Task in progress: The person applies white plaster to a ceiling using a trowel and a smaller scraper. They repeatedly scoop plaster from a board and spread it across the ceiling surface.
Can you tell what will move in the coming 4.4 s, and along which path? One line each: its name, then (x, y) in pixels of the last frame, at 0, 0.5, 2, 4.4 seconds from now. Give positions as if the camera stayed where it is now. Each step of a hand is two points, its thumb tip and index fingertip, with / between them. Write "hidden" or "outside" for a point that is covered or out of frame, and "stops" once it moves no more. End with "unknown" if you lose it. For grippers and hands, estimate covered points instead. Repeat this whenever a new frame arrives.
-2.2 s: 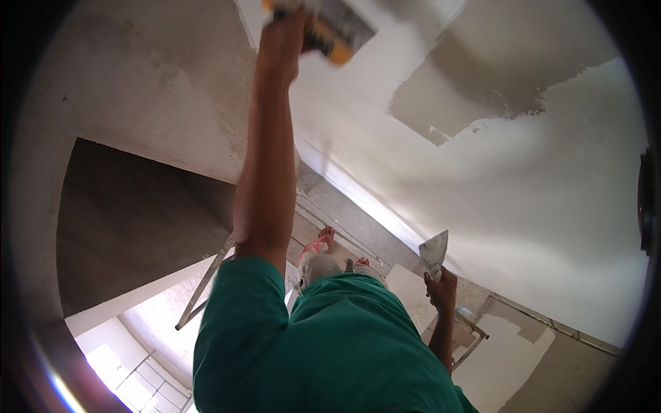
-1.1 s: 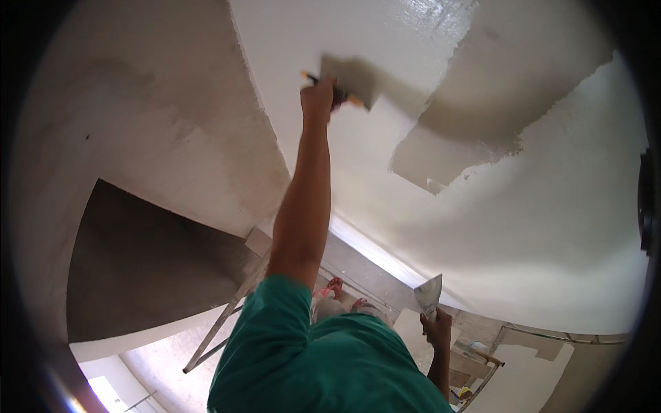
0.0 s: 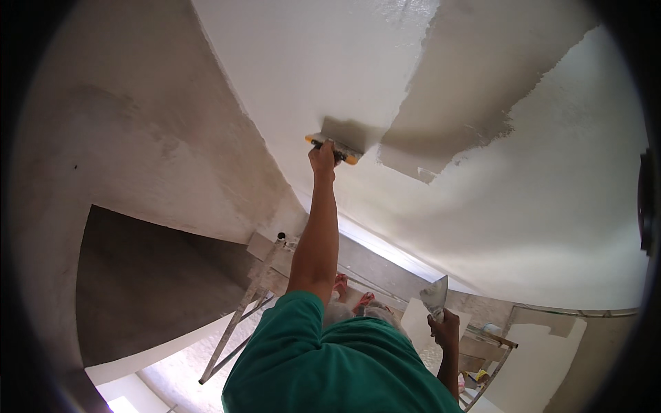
wide plastering trowel with yellow and black handle: (336, 148) (371, 1) (400, 274) (429, 323)
small metal putty knife: (435, 297) (435, 291) (442, 277) (334, 374)
left hand: (332, 139)/(333, 146) outside (387, 288)/(394, 280) (421, 324)/(422, 321)
right hand: (429, 317)/(432, 317) (430, 313)/(432, 313) (439, 308)/(444, 295) (330, 369)/(332, 372)

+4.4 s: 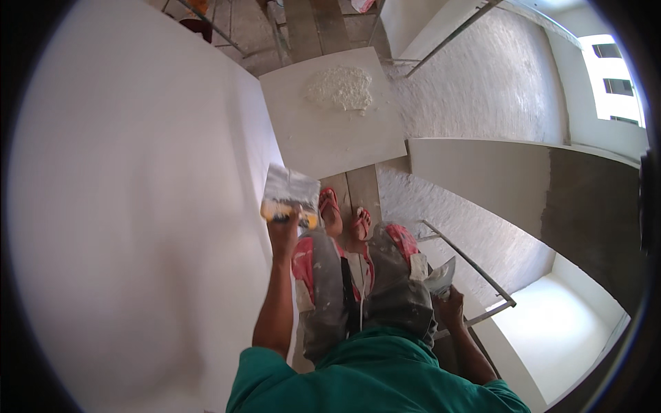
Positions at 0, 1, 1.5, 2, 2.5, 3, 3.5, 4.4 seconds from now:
wide plastering trowel with yellow and black handle: (290, 196) (346, 122) (339, 123) (339, 136) (330, 111) (332, 123) (333, 141) (327, 106)
small metal putty knife: (441, 280) (385, 118) (386, 120) (385, 118) (384, 120) (386, 119) (385, 121) (380, 118)
left hand: (298, 212)/(295, 210) (340, 119)/(342, 119) (333, 119)/(337, 117) (337, 137)/(339, 132) (330, 116)/(332, 114) (336, 130)/(339, 122) (332, 141)/(335, 136) (326, 112)/(321, 102)
right hand: (434, 295)/(439, 285) (382, 131)/(383, 131) (384, 128)/(386, 127) (382, 127)/(384, 126) (382, 128)/(385, 124) stops

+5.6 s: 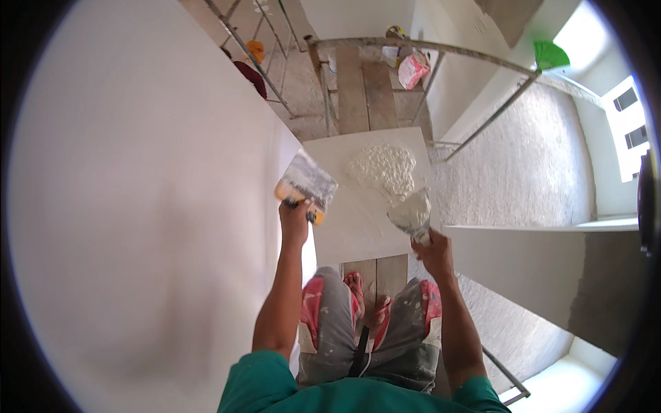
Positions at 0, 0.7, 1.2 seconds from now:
wide plastering trowel with yellow and black handle: (307, 186) (257, 220) (180, 182)
small metal putty knife: (413, 215) (391, 169) (277, 70)
left hand: (309, 202)/(304, 190) (251, 242)/(249, 236) (176, 197)/(182, 196)
right hand: (414, 245)/(419, 238) (405, 202)/(410, 194) (312, 91)/(304, 86)

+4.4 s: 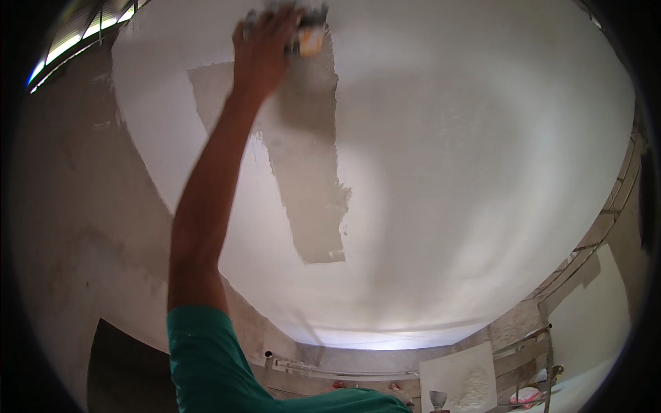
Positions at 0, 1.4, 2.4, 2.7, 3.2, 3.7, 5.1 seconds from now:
wide plastering trowel with yellow and black handle: (294, 28) (306, 177) (305, 179) (310, 249) (310, 209) (310, 153) (329, 312)
small metal putty knife: (438, 400) (451, 394) (456, 390) (458, 393) (441, 391) (455, 396) (361, 304)
left hand: (278, 40)/(301, 8) (298, 186)/(316, 161) (303, 198)/(317, 171) (309, 259)/(319, 242) (268, 29)/outside (291, 157)/(309, 128) (327, 326)/(328, 307)
right hand: (430, 409)/outside (443, 407)/(446, 410) (453, 407)/(454, 408) (454, 409)/(456, 412) (438, 405)/(442, 406) (454, 412)/outside (379, 320)/(381, 314)

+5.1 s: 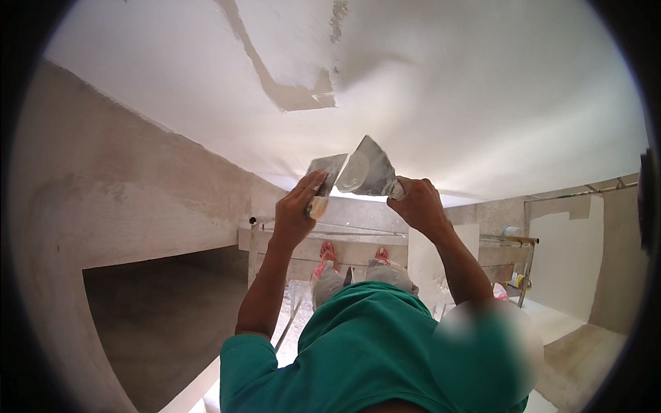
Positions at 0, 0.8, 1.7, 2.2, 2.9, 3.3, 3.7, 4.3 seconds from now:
wide plastering trowel with yellow and black handle: (324, 182) outside outside outside outside outside (280, 12) outside
small metal putty knife: (369, 171) (394, 181) (419, 250) (434, 270) (420, 263) (425, 283) (442, 282) (431, 279)
left hand: (322, 201)/(323, 176) outside unknown
right hand: (393, 199)/(394, 189) (398, 202)/(405, 183) (412, 267)/(415, 269) (428, 287)/(429, 288) (415, 281)/(419, 281) (420, 300)/(421, 302) (438, 300)/(440, 301) (426, 292)/(428, 295)

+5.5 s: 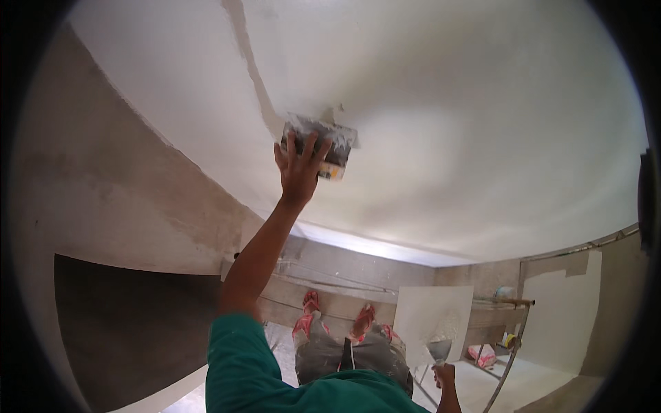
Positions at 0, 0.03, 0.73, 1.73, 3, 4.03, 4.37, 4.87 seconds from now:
wide plastering trowel with yellow and black handle: (320, 147) (320, 149) hidden outside (286, 33) (298, 104) (301, 121) hidden
small metal putty knife: (439, 351) (439, 352) (419, 329) (419, 347) (382, 366) (376, 368) (383, 370) (383, 369)
right hand: (432, 369)/(434, 371) (432, 370)/(434, 372) (406, 343)/(409, 348) (405, 357)/(405, 361) (379, 365)/(379, 364) stops

